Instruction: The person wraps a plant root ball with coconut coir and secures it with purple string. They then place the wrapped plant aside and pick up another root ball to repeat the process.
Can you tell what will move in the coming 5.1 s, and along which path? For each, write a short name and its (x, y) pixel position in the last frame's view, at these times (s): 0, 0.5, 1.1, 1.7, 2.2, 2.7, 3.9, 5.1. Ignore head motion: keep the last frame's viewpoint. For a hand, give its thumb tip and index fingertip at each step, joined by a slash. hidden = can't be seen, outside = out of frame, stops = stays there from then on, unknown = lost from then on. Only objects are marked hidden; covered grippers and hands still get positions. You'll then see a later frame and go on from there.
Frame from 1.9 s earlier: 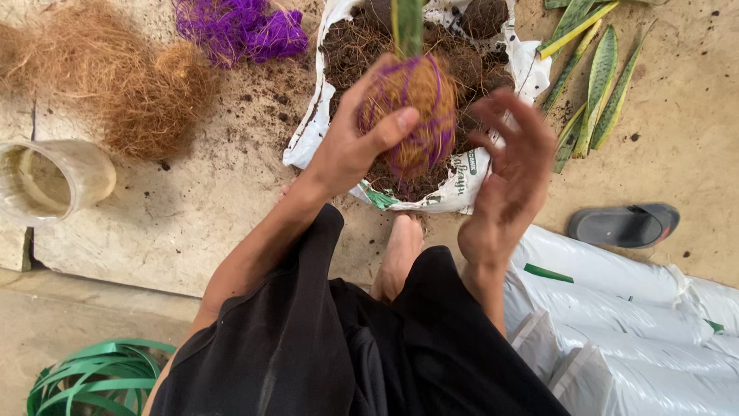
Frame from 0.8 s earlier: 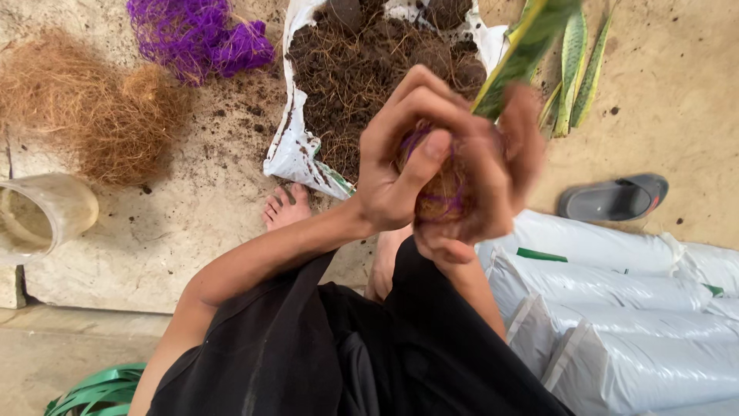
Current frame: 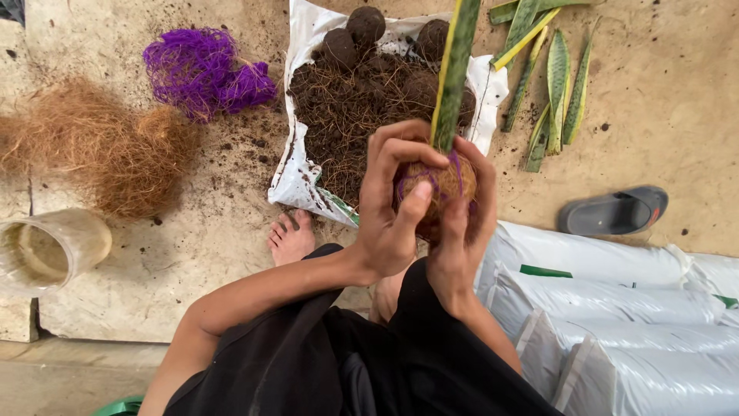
coir-wrapped snake plant with purple string: (436, 190) (380, 187) (380, 135) (411, 14) outside outside hidden hidden
dark soil ball: hidden (446, 134) (446, 134) (446, 134) (446, 134) (446, 134) (446, 134) (415, 128)
left hand: (425, 188)/(434, 166) (360, 152)/(386, 154) (301, 65)/(316, 65) outside outside outside (372, 175)/(360, 135) (393, 178)/(389, 146)
right hand: (459, 195)/(457, 145) (368, 228)/(395, 147) (368, 170)/(391, 110) (394, 49)/outside outside (392, 5)/outside (372, 199)/(377, 160) (398, 139)/(435, 120)

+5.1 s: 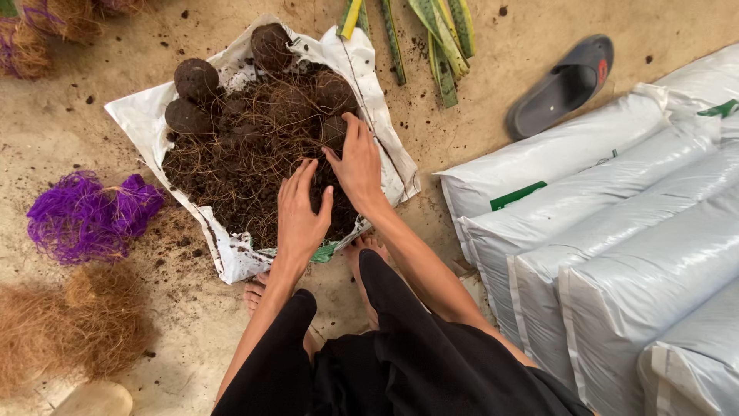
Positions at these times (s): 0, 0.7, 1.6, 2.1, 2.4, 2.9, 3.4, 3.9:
dark soil ball: (335, 132) (310, 183) (335, 147) (327, 160) (332, 160) (336, 152) (319, 162) (316, 166)
left hand: (329, 189)/(312, 162) (275, 163)/(292, 158) (301, 191)/(267, 143) (322, 187)/(310, 172) (307, 176)/(301, 167) (270, 161)/(255, 134) (304, 180)/(304, 143) (289, 171)/(305, 148)
right hand: (325, 149)/(348, 115) (302, 188)/(308, 185) (336, 161)/(342, 165) (343, 158)/(329, 158) (345, 149)/(323, 152) (358, 144)/(329, 140) (319, 167)/(316, 160) (310, 175)/(311, 161)

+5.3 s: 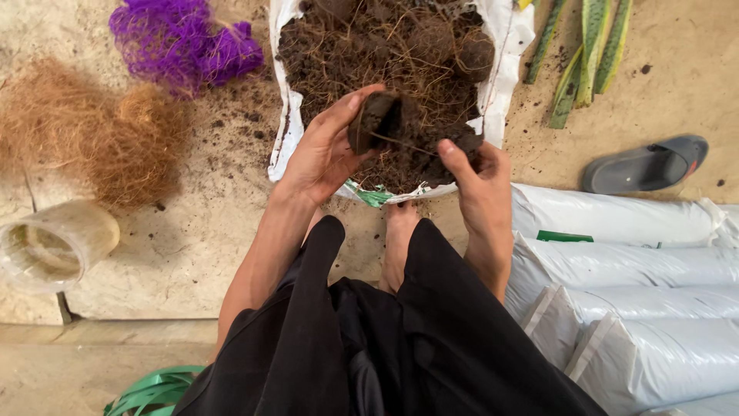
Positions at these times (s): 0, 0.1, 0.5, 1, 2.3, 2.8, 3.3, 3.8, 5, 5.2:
dark soil ball: (379, 121) (375, 121) (368, 134) (365, 140) (380, 122) (386, 126) (386, 133) (399, 126) (409, 125) (412, 131)
left hand: (354, 99)/(379, 89) (348, 99)/(380, 93) (360, 98)/(383, 119) (359, 98)/(385, 119) (352, 92)/(394, 81) (353, 98)/(406, 86) (380, 96)/(402, 97) (363, 88)/(407, 88) (380, 87)/(440, 90) (380, 93)/(439, 91)
right hand: (446, 143)/(446, 142) (439, 147)/(439, 148) (442, 148)/(442, 145) (459, 146)/(460, 141) (393, 145)/(393, 109) (394, 136)/(392, 111) (386, 130)/(389, 109) (394, 135)/(389, 102) (422, 107)/(425, 106) (427, 116)/(423, 97)

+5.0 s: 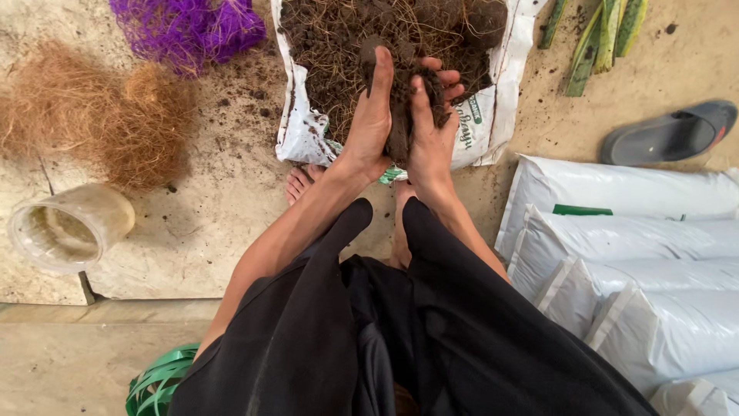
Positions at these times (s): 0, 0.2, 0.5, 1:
dark soil ball: (409, 110) (412, 115) (410, 110) (408, 132)
left hand: (377, 68)/(439, 71) (377, 74)/(438, 72) (351, 76)/(431, 72) (333, 80)/(438, 94)
right hand: (423, 92)/(426, 91) (427, 99)/(423, 81) (401, 105)/(402, 86) (415, 139)/(411, 127)

